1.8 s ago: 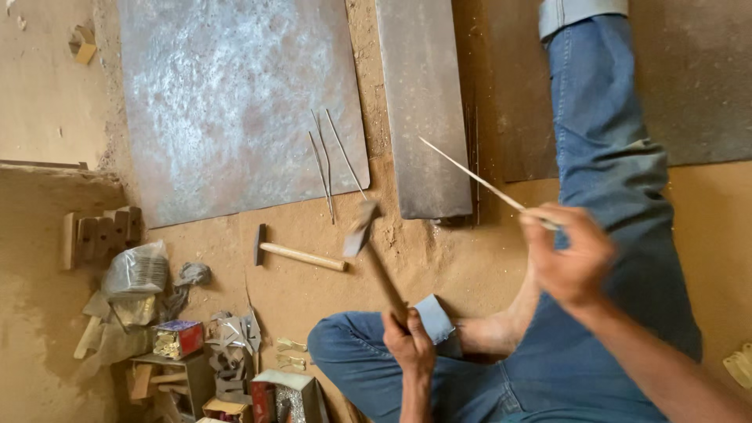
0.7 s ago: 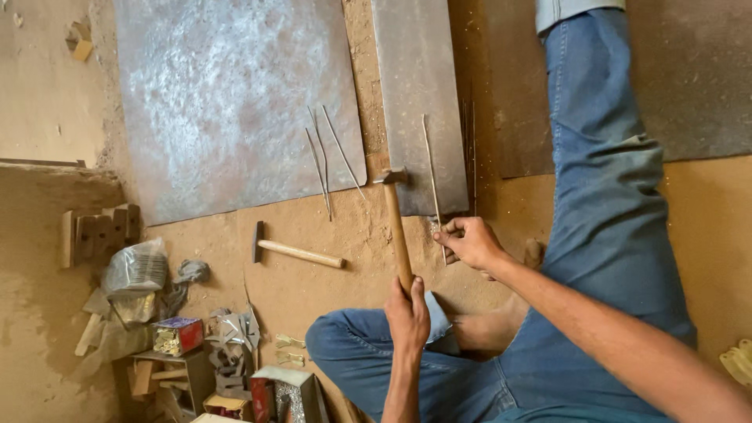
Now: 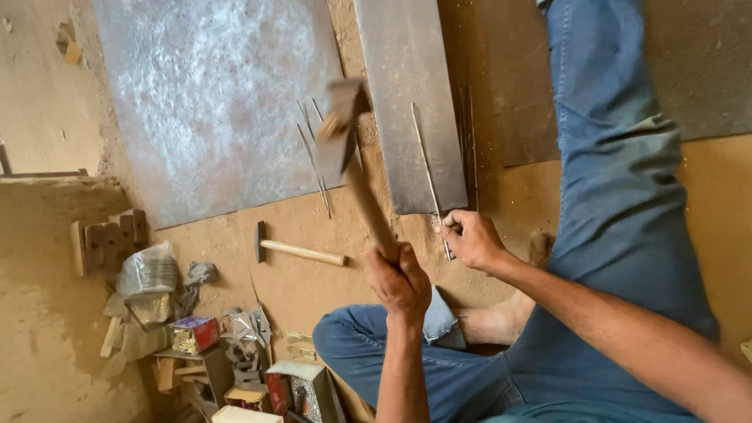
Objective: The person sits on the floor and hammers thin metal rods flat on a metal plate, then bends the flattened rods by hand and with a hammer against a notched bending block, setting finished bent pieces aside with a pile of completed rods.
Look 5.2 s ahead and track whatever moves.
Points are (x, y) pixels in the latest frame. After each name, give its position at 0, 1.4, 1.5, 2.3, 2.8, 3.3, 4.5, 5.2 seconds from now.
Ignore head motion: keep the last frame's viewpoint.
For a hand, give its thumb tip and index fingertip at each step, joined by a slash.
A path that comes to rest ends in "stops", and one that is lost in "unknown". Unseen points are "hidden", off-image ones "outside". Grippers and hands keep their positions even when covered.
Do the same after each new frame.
large hammer with wooden handle: (362, 190) (398, 164) (383, 175) (393, 195) (374, 263) (431, 319) (427, 317) (400, 261)
thin metal rod: (430, 180) (431, 179) (431, 180) (431, 177) (446, 156) (479, 153) hidden hidden
thin metal rod: (320, 115) (320, 115) (320, 115) (320, 115) (320, 115) (320, 115) (417, 176) (427, 166)
left hand: (407, 242)/(395, 239) (417, 229)/(408, 231) (413, 236)/(404, 240) (420, 246)/(409, 249) (414, 307)/(415, 311) (387, 256)/(377, 248) (439, 294)/(413, 276) (422, 314)/(419, 306)
right hand: (436, 228)/(442, 236) (443, 226)/(442, 236) (440, 226)/(439, 235) (440, 225)/(436, 233) (459, 215)/(460, 220) (491, 210)/(506, 197) (447, 235)/(440, 237) (440, 225)/(436, 228)

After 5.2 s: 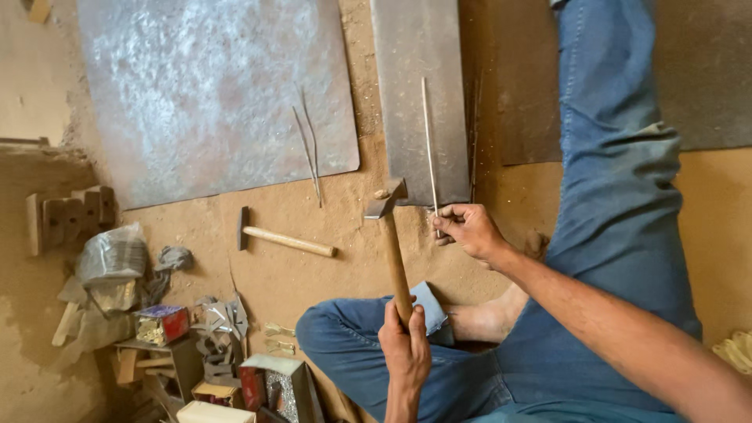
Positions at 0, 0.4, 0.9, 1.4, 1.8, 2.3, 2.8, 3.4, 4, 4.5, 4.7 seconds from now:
large hammer with wooden handle: (394, 254) (410, 229) (374, 265) (331, 178) (372, 268) (404, 180) (373, 158) (391, 173) (384, 158) (412, 213) (392, 231)
left hand: (415, 308)/(412, 299) (427, 281)/(418, 284) (412, 279)/(405, 280) (383, 151)/(383, 164) (412, 285)/(401, 282) (421, 232)/(410, 234) (402, 205)/(390, 207) (413, 224)/(399, 218) (408, 212)/(400, 211) (425, 263)/(417, 263) (418, 267)/(410, 271)

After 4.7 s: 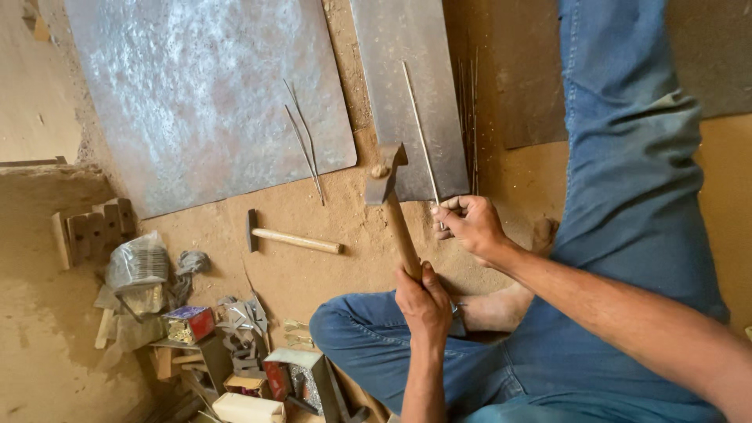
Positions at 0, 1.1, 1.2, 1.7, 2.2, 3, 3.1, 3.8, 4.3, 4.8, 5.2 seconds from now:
large hammer with wooden handle: (397, 223) (411, 217) (404, 221) (404, 230) (180, 393) (227, 293) (235, 306) (297, 300) (373, 204) (391, 185) (364, 173)
thin metal rod: (423, 143) (418, 147) (420, 148) (608, 287) (433, 332) (437, 264) (429, 260) (438, 162) (426, 154) (421, 155) (419, 156)
left hand: (425, 259)/(417, 263) (432, 266)/(421, 266) (426, 268)/(415, 267) (430, 263)/(420, 266) (205, 348)/(234, 322) (159, 332)/(175, 335) (310, 196)/(313, 194) (368, 328)/(363, 326) (413, 267)/(402, 264) (420, 241)/(410, 238) (402, 219)/(393, 219)
right hand: (435, 209)/(434, 214) (429, 212)/(432, 218) (436, 207)/(441, 211) (666, 265)/(664, 259) (496, 257)/(488, 258) (453, 300)/(457, 283) (464, 273)/(462, 262) (451, 221)/(446, 214) (435, 210)/(440, 213) (428, 211)/(432, 215) (426, 209)/(430, 214)

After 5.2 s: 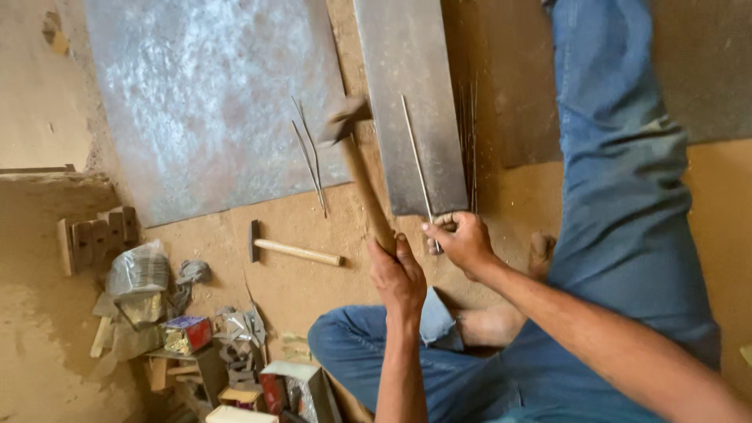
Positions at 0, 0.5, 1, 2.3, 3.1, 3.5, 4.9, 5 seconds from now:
large hammer with wooden handle: (365, 188) (402, 200) (389, 213) (389, 308) (389, 308) (389, 308) (401, 280) (414, 218)
thin metal rod: (314, 150) (314, 150) (314, 150) (314, 150) (318, 174) (441, 152) (420, 147) (419, 144)
left hand: (402, 234)/(393, 233) (419, 255)/(409, 256) (417, 259)/(409, 261) (343, 224)/(331, 218) (348, 220)/(331, 214) (448, 255)/(432, 242) (423, 285)/(401, 272) (426, 269)/(405, 248)
right hand: (425, 225)/(429, 229) (425, 227)/(429, 230) (427, 223)/(428, 227) (494, 208)/(503, 200) (514, 177)/(513, 180) (458, 223)/(452, 228) (437, 217)/(437, 224) (435, 216)/(436, 223)

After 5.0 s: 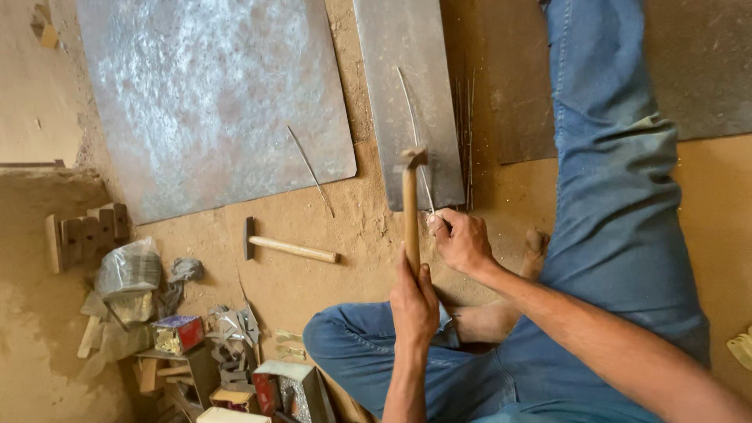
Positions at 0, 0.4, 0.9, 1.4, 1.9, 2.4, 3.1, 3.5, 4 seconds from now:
large hammer with wooden handle: (411, 217) (384, 254) (407, 211) (232, 324) (398, 230) (403, 211) (387, 161) (367, 142) (377, 167)
thin metal rod: (417, 143) (420, 142) (417, 143) (420, 156) stops
left hand: (423, 269)/(402, 249) (408, 278)/(392, 266) (423, 272)/(403, 256) (276, 276)/(268, 276) (414, 282)/(406, 278) (423, 271)/(416, 270) (411, 223)/(405, 227) (400, 209)/(393, 211) (403, 227)/(396, 231)

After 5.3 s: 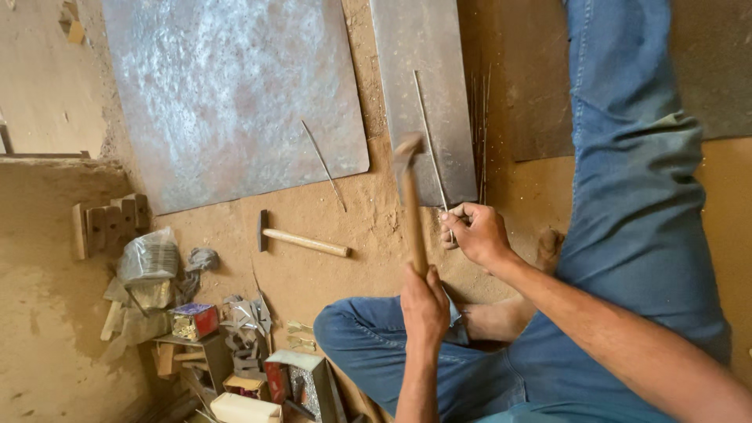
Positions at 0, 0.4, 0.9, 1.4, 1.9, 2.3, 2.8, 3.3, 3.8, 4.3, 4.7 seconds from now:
large hammer with wooden handle: (412, 214) (405, 212) (300, 307) (383, 186) (401, 234) (393, 255) (421, 203) (393, 168) (414, 138) (413, 164) (405, 144)
thin metal rod: (432, 156) (434, 154) (437, 146) (436, 141) stops
left hand: (428, 270)/(420, 271) (426, 273)/(421, 271) (316, 302)/(325, 284) (419, 234)/(417, 234) (428, 280)/(421, 280) (425, 289)/(418, 289) (430, 257)/(420, 256) (420, 222)/(412, 228) (425, 199)/(418, 203) (431, 222)/(420, 222) (422, 202)/(412, 205)

